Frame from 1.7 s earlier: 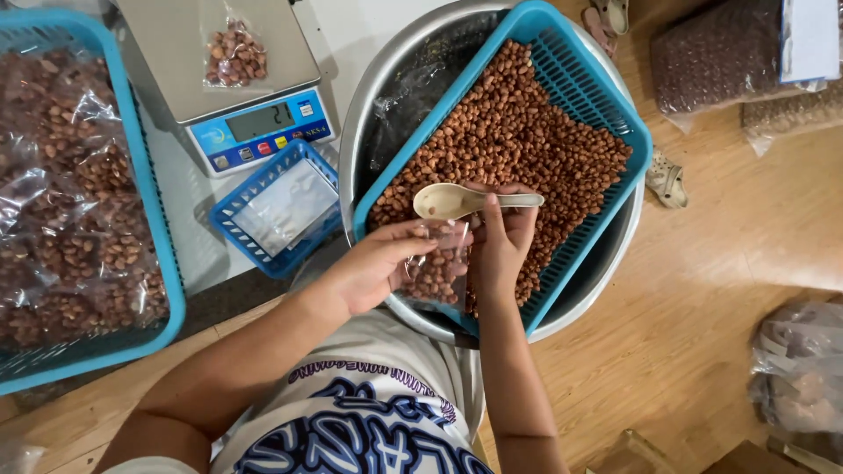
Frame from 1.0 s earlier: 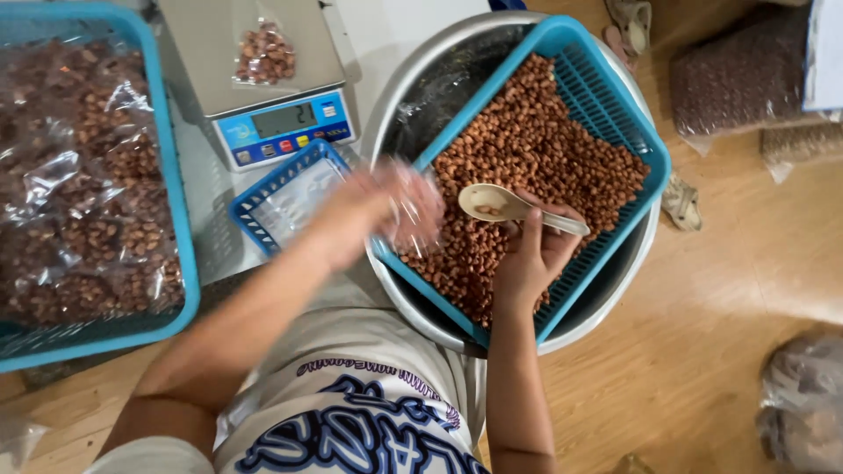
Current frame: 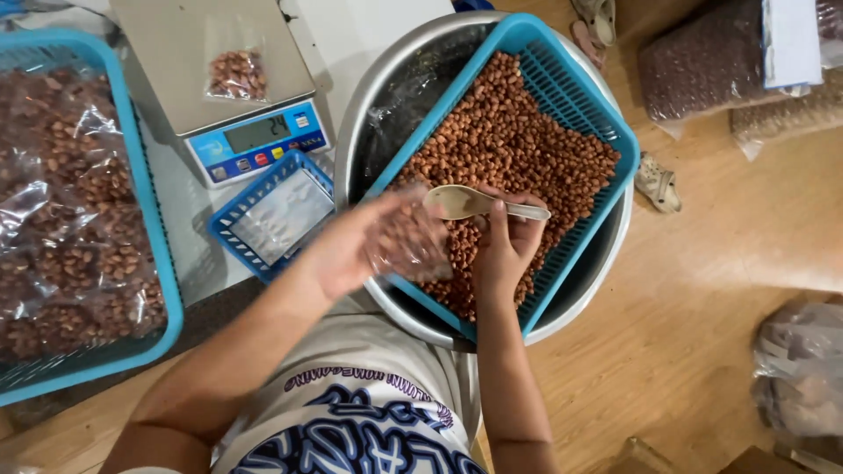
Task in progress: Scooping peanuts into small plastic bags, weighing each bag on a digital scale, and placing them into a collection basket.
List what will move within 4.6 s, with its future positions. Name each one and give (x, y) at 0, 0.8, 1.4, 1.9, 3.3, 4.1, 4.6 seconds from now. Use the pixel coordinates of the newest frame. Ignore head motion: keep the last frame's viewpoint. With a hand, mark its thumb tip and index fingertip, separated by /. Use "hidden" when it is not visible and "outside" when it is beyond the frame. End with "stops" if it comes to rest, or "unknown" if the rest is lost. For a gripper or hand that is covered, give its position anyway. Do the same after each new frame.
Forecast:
cream plastic spoon: (477, 204) (460, 211) (477, 207) (486, 204) (495, 256) hidden hidden
small clear bag of peanuts: (237, 71) (237, 71) (215, 37) (164, 36) hidden hidden hidden
small clear bag of peanuts: (408, 240) (429, 279) (233, 90) (223, 92) outside hidden hidden
left hand: (400, 195)/(420, 190) (441, 235)/(450, 251) (191, 11)/(167, 1) (102, 10)/(115, 1) outside outside outside
right hand: (499, 199)/(513, 203) (482, 202)/(493, 202) (501, 207)/(511, 207) (511, 204)/(522, 208) (516, 253)/(527, 253) unknown

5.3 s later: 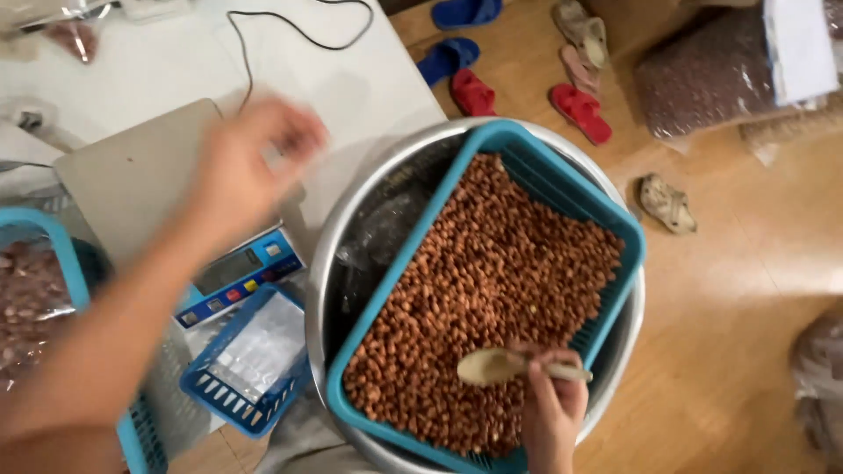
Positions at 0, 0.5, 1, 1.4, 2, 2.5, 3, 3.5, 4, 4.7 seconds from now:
cream plastic spoon: (514, 366) (519, 209) (510, 340) (556, 350) (542, 316) (540, 342) (490, 316) (563, 341) (547, 335) (503, 360)
small clear bag of peanuts: hidden hidden (268, 382) outside (440, 468) (174, 248) (147, 299) stops
small clear bag of peanuts: hidden hidden hidden hidden hidden hidden hidden (451, 354) (467, 364) (138, 198)
left hand: (317, 153)/(325, 143) (286, 325)/(290, 320) (265, 336)/(270, 333) (417, 378)/(415, 347) (461, 382)/(457, 347) (183, 180)/(165, 193) (296, 360)/(300, 339) (432, 395)/(427, 358) (477, 390)/(472, 344) (107, 192)/(89, 185)
right hand: (536, 365)/(543, 364) (525, 207)/(520, 210) (502, 329)/(504, 330) (571, 345)/(599, 344) (560, 310)/(577, 309) (533, 328)/(547, 313) (501, 304)/(512, 297) (582, 332)/(611, 330) (571, 326)/(593, 327) (519, 352)/(535, 357)

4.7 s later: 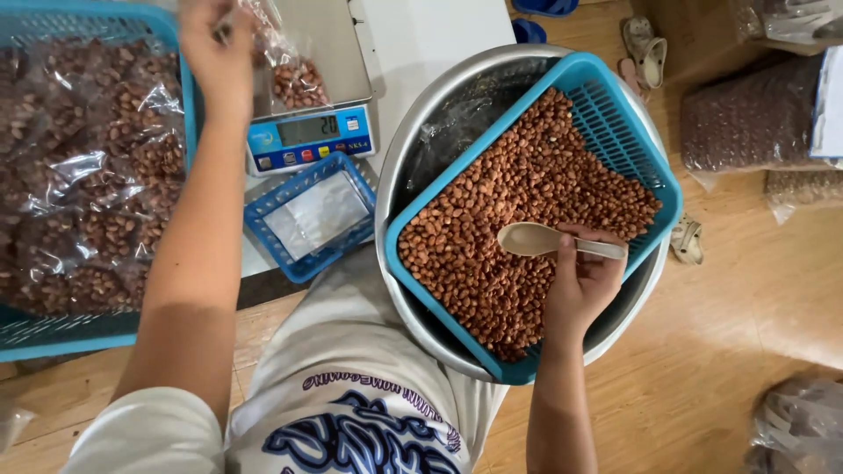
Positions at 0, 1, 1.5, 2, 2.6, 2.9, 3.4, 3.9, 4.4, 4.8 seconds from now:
cream plastic spoon: (553, 241) (501, 240) (517, 235) (524, 238) (511, 235) (498, 240) (500, 240) (529, 242) stops
small clear bag of peanuts: (299, 82) (469, 302) (348, 132) (292, 74) stops
small clear bag of peanuts: (265, 29) (303, 79) (303, 79) (304, 23) (469, 289) (472, 300) (463, 305) (457, 290) (462, 283) (461, 280)
left hand: (248, 9)/outside (476, 274)/(483, 270) (333, 92)/(341, 117) (308, 21)/outside (475, 269)/(479, 264) (486, 281)/(499, 270) (485, 288)/(496, 276) (483, 288)/(491, 260) (486, 281)/(494, 251) (484, 279)/(492, 251)
right hand: (569, 237)/(584, 239) (520, 229)/(537, 235) (537, 232)/(554, 235) (543, 245)/(555, 248) (532, 233)/(545, 242) (518, 233)/(532, 240) (523, 232)/(535, 238) (557, 243)/(569, 251) stops

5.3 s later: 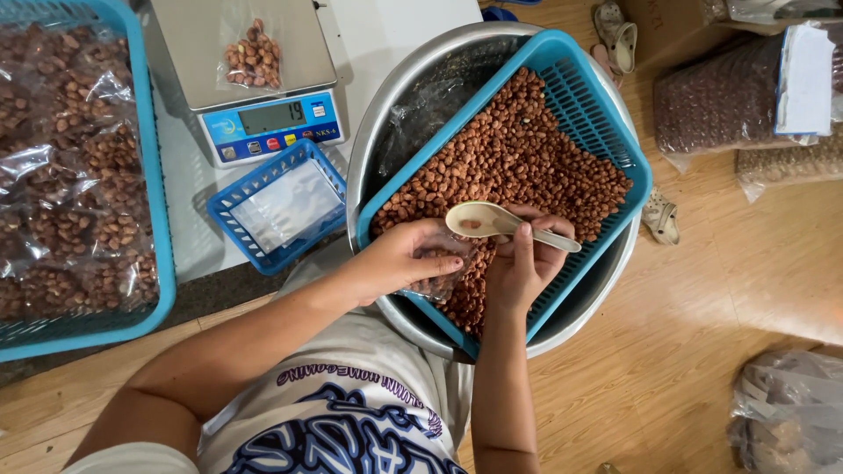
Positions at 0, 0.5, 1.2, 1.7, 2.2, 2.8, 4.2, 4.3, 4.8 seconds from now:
cream plastic spoon: (503, 224) (504, 227) (528, 221) (521, 219) (504, 214) (512, 184) (558, 216) (552, 223) (551, 239)
small clear bag of peanuts: (253, 57) (253, 57) (253, 57) (196, 2) hidden hidden hidden hidden hidden
small clear bag of peanuts: (437, 265) (440, 267) (312, 112) (251, 70) (251, 70) (251, 70) (251, 70) (251, 70) (71, 92)
small clear bag of peanuts: hidden hidden hidden hidden hidden hidden (349, 133) (282, 95) (253, 71)
left hand: (463, 265)/(470, 236) (466, 265)/(474, 233) (307, 77)/(318, 90) outside (91, 192)/(93, 183) (322, 231)/(326, 220) (346, 116)/(353, 116) (269, 69)/(279, 77) (57, 68)/(35, 46)
right hand: (532, 223)/(544, 230) (533, 224)/(545, 230) (546, 226)/(556, 225) (537, 223)/(550, 222) (523, 203)/(538, 207) (514, 185)/(520, 189) (577, 209)/(591, 210) (569, 217)/(583, 217) (560, 235)/(579, 224)

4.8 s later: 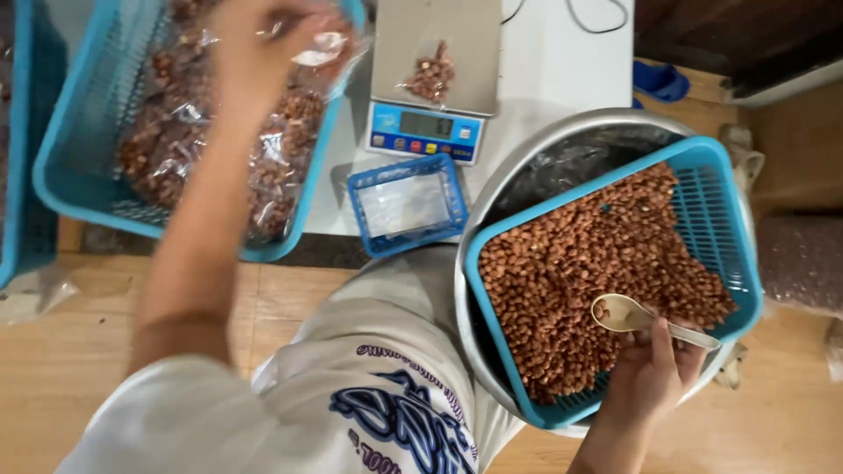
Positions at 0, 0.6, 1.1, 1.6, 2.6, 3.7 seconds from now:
cream plastic spoon: (645, 320) (639, 369) (594, 293) (716, 319) (644, 331) (579, 273)
small clear bag of peanuts: (429, 74) (429, 74) (429, 74) (429, 74) (429, 74) (506, 319)
small clear bag of peanuts: hidden hidden (429, 179) (591, 279) (433, 47) (468, 74)
left hand: (320, 25)/(317, 5) (399, 203)/(401, 196) (431, 176)/(440, 179) (596, 291)/(613, 266) (442, 36)/(441, 23) (539, 297)/(543, 305)
right hand: (657, 320)/(681, 317) (650, 368)/(665, 376) (592, 290)/(601, 294) (727, 308)/(753, 322) (662, 330)/(679, 333) (598, 274)/(611, 272)

